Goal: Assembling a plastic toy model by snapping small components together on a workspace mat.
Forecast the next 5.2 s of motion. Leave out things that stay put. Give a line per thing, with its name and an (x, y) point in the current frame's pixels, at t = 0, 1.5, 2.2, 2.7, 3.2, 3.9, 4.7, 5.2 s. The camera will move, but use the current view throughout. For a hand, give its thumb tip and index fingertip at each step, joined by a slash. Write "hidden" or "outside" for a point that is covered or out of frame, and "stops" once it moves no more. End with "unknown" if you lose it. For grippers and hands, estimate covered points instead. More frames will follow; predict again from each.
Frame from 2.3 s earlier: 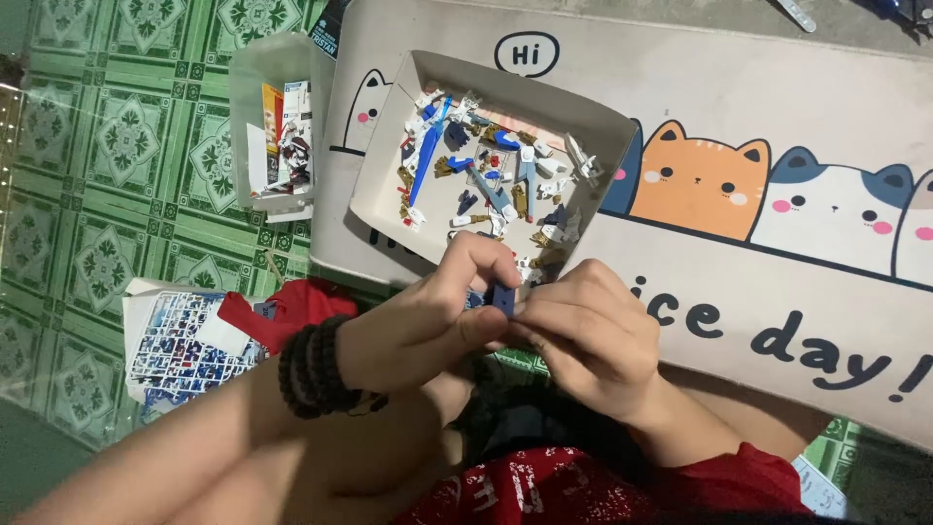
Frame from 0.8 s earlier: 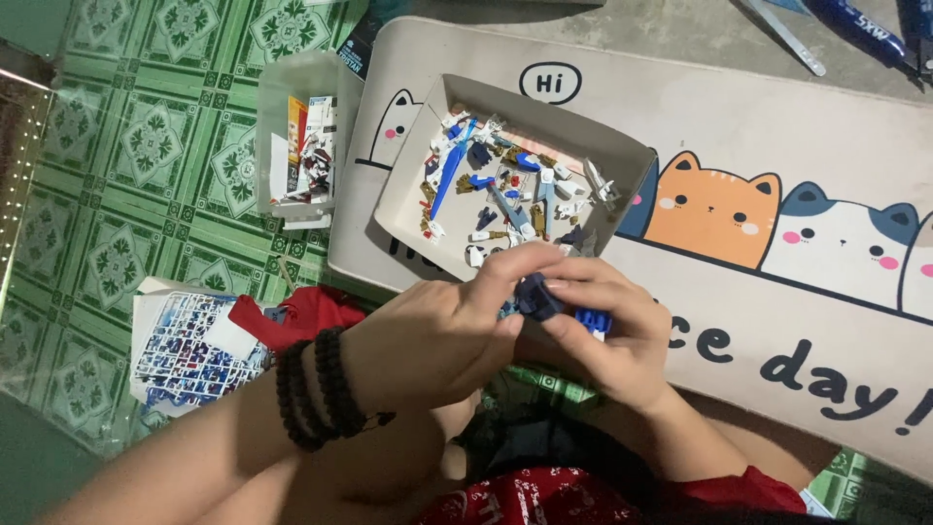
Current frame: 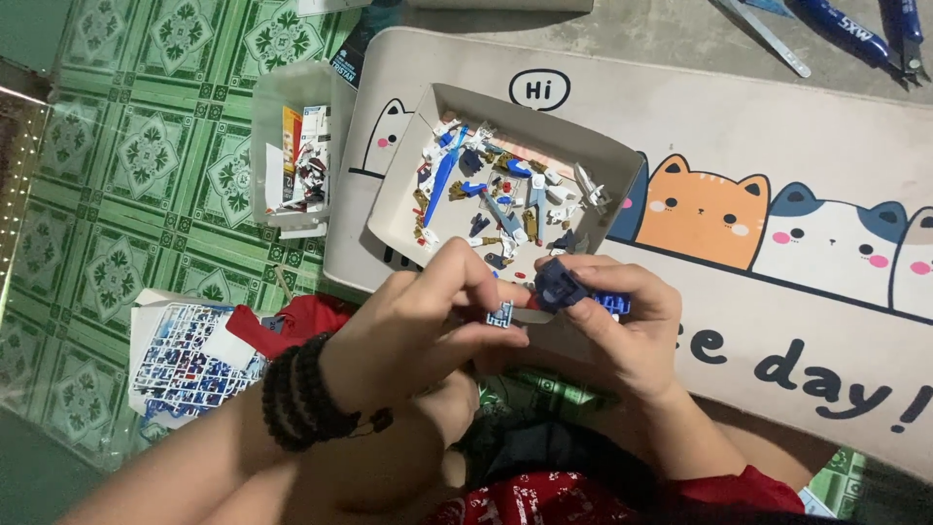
dark navy model torso piece: (557, 286) (540, 293) (553, 285) (577, 324) (593, 326) (582, 322) (564, 318) (562, 347)
blue, white and gold model shoulder assembly: (608, 303) (590, 325) (600, 302) (606, 322) (605, 334) (607, 341) (578, 341) (580, 337)
small white and gray-blue model joint: (500, 315) (519, 300) (531, 289) (560, 327) (573, 326) (583, 323) (557, 314) hidden
left hand: (515, 344)/(477, 303) (532, 328)/(509, 289) (522, 304)/(534, 274) (561, 337)/(551, 327) (572, 339)/(569, 318) (557, 338)/(592, 297) (532, 334)/(565, 295) (531, 356)/(557, 310)
right hand: (570, 310)/(581, 279) (543, 322)/(556, 301) (563, 304)/(571, 294) (595, 337)/(594, 324) (600, 333)/(590, 307) (589, 329)/(575, 303) (581, 290)/(558, 288) (575, 310)/(566, 317)

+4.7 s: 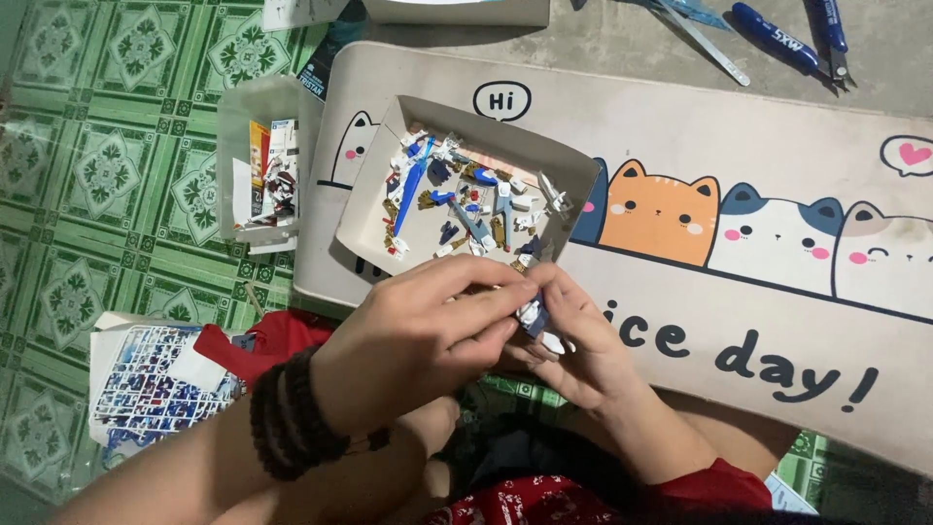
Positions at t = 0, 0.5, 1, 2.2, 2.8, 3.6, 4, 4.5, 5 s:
dark navy model torso piece: (535, 316) (534, 344) (532, 351) (516, 330) (469, 262) (472, 270) (478, 277) (477, 306) (480, 296)
blue, white and gold model shoulder assembly: (551, 338) (552, 334) (551, 340) (571, 343) (536, 296) (532, 296) (536, 297) (507, 297) (503, 303)
small white and gray-blue model joint: (526, 311) hidden hidden (516, 323) (447, 252) (455, 260) hidden hidden hidden
left hand: (504, 332)/(533, 292) (504, 353)/(527, 307) (504, 361)/(522, 324) (510, 360)/(518, 315) (449, 281)/(471, 244) (451, 280)/(476, 257) (461, 276)/(490, 242) (479, 278)/(491, 284) (492, 310)/(496, 299)
right hand: (552, 290)/(530, 289) (546, 308)/(539, 316) (538, 317)/(542, 327) (534, 349)/(552, 338) (549, 308)/(537, 258) (542, 322)/(538, 262) (524, 330)/(558, 276) (513, 317)/(522, 299) (502, 322)/(507, 298)

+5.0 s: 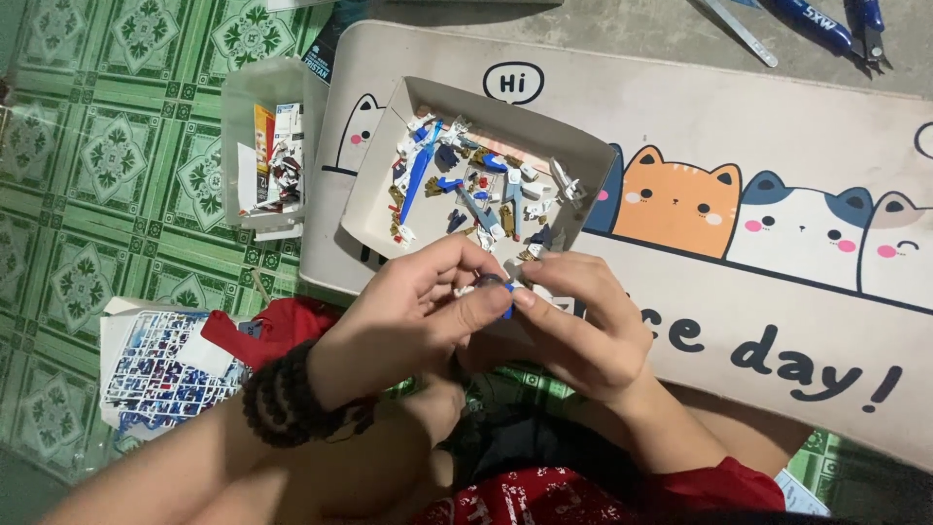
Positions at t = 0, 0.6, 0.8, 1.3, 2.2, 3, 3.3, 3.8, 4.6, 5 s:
dark navy model torso piece: (488, 289) (489, 301) (488, 302) (490, 297) (489, 297) (486, 301) (486, 304) (491, 311) (502, 317) (503, 319)
blue, white and gold model shoulder assembly: (512, 296) (509, 292) (508, 293) (508, 289) (526, 287) (534, 293) (532, 306) (548, 306) stops
left hand: (501, 304)/(505, 292) (490, 281)/(508, 292) (487, 284)/(505, 283) (484, 275)/(503, 295) (484, 268)/(500, 304) (477, 269)/(493, 314) (482, 271)/(498, 316) (489, 278)/(502, 327) (497, 286)/(497, 335) (500, 290)/(498, 337)
right hand: (511, 315)/(516, 291) (500, 309)/(508, 283) (507, 303)/(505, 284) (513, 303)/(503, 280) (535, 303)/(531, 275) (546, 303)/(528, 281) (522, 332)/(506, 302) (508, 331)/(508, 311) (528, 341)/(532, 304) (539, 329)/(552, 285)

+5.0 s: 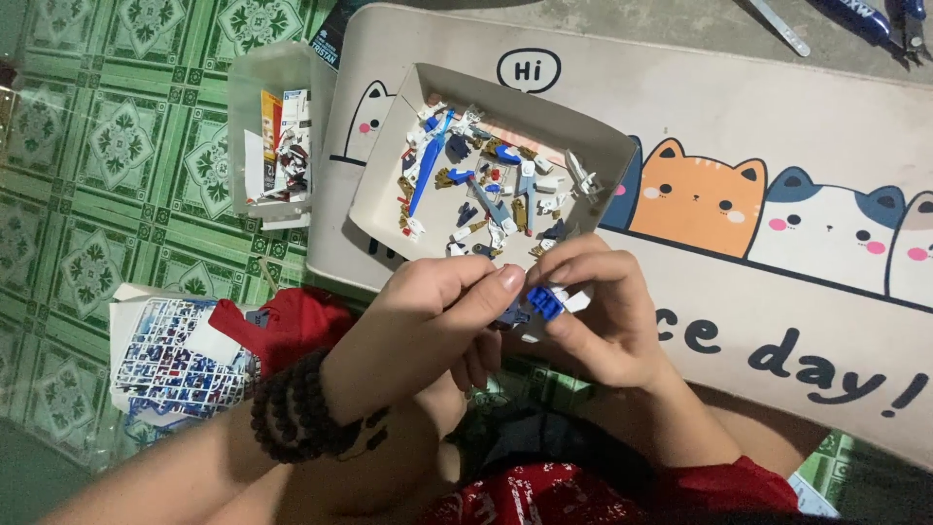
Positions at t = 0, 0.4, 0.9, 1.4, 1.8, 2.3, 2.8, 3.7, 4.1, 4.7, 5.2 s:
dark navy model torso piece: (513, 312) (514, 311) (498, 308) (499, 308) (506, 311) (526, 316) (528, 341) (514, 326) (515, 329) (514, 318) (520, 320)
blue, white and gold model shoulder assembly: (554, 300) (547, 305) (531, 315) (526, 308) (531, 309) (552, 305) (562, 336) (553, 331) (557, 333) (551, 327) (548, 332)
left hand: (510, 282)/(507, 331) (512, 286)/(509, 326) (498, 271)/(498, 321) (497, 275)/(503, 315) (506, 283)/(522, 314) (524, 359)/(547, 305) (491, 372)/(547, 312) (496, 355)/(520, 284) (493, 360)/(521, 295) (502, 350)/(524, 280) (487, 339)/(527, 284)
right hand: (550, 323)/(564, 278) (535, 334)/(559, 283) (524, 345)/(533, 303) (519, 339)/(529, 304) (512, 333)/(532, 310) (538, 342)/(552, 337) (550, 366)/(576, 319) (537, 332)/(572, 320) (547, 347)/(565, 336) (539, 345)/(554, 306) (536, 351)/(549, 323)

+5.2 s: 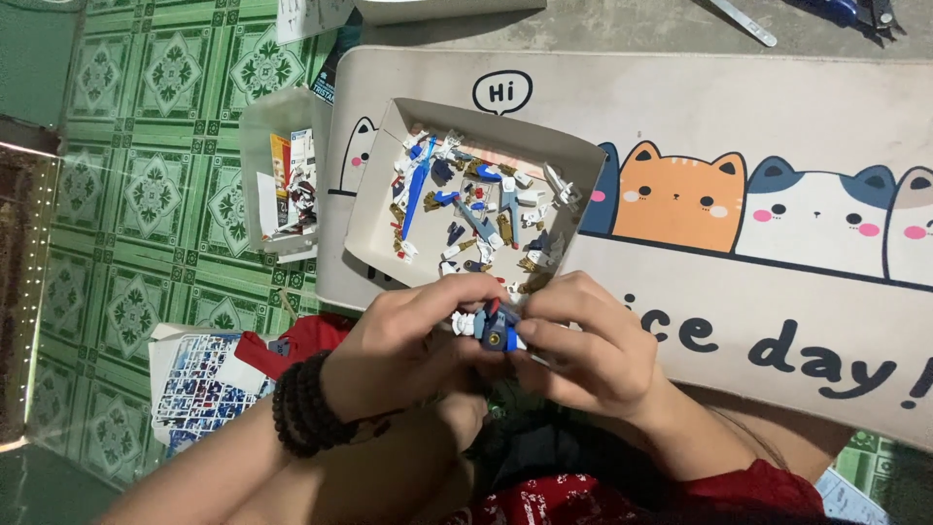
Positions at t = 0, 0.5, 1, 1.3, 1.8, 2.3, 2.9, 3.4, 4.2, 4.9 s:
dark navy model torso piece: (496, 330) (500, 347) (493, 325) (493, 325) (493, 339) (500, 344) (493, 324) (506, 343) (487, 290) (497, 295)
blue, white and gold model shoulder assembly: (523, 340) (524, 349) (533, 322) (527, 318) (523, 328) (525, 328) (524, 319) (536, 327) (522, 314) (527, 329)
small white and gray-blue model joint: (466, 324) (471, 346) (466, 323) (473, 325) (479, 342) (480, 335) (481, 326) (475, 311) (464, 288) (473, 292)
left hand: (466, 351)/(496, 295) (488, 371)/(505, 325) (495, 379)/(499, 302) (489, 358)/(498, 291) (492, 364)/(510, 309) (501, 354)/(513, 297) (503, 353)/(505, 293) (515, 365)/(532, 305) (492, 314)/(495, 272) (484, 294)/(513, 291)
right hand: (516, 359)/(521, 330) (518, 368)/(530, 345) (520, 342)/(513, 313) (521, 330)/(513, 302) (516, 343)/(513, 329) (524, 332)/(515, 318) (519, 329)/(510, 315) (523, 343)/(525, 328) (506, 334)/(515, 290) (500, 354)/(511, 307)

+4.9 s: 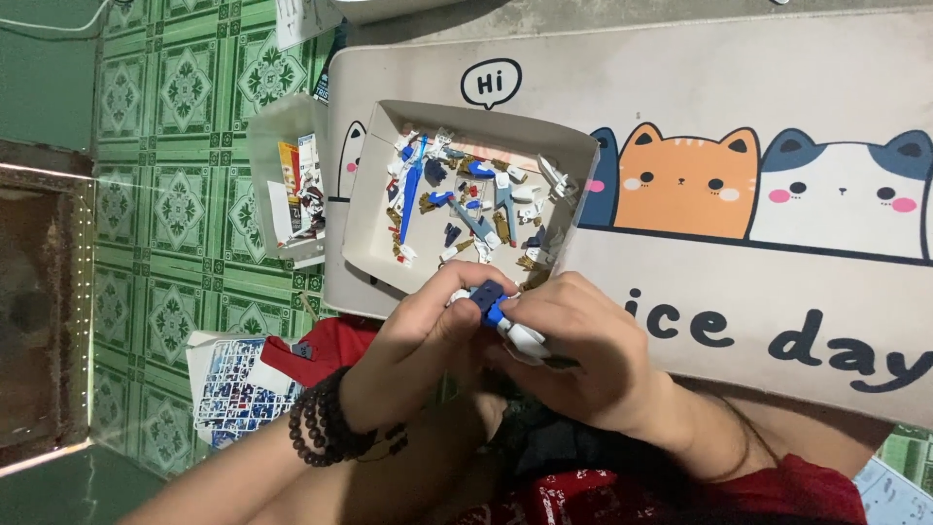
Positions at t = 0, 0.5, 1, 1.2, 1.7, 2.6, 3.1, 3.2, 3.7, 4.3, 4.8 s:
dark navy model torso piece: (487, 298) (490, 305) (496, 304) (496, 304) (498, 299) (512, 266) (581, 97) (616, 22) (597, 42) (571, 56) (560, 44)
blue, white and gold model shoulder assembly: (519, 332) (520, 340) (528, 338) (528, 339) (536, 328) (549, 269) (617, 112) (641, 44) (619, 71) (601, 62) (584, 66)
small white and gray-blue model joint: (461, 296) (464, 305) (473, 305) (472, 305) (471, 296) (470, 253) hidden hidden hidden hidden hidden
left hand: (468, 301)/(506, 290) (483, 319)/(506, 303) (488, 323)/(509, 299) (490, 323)/(504, 297) (481, 300)/(521, 294) (444, 255)/(488, 229) (446, 188)/(478, 184) (459, 177)/(490, 177) (491, 175)/(500, 191) (571, 54)/(590, 17) (557, 52)/outside
right hand: (495, 358)/(500, 311) (501, 368)/(504, 324) (514, 357)/(520, 333) (510, 361)/(512, 332) (507, 362)/(515, 314) (559, 283)/(536, 259) (674, 68)/(595, 115) outside/(623, 34) (670, 7)/(609, 67) (631, 20)/(574, 74) (613, 58)/(579, 74)

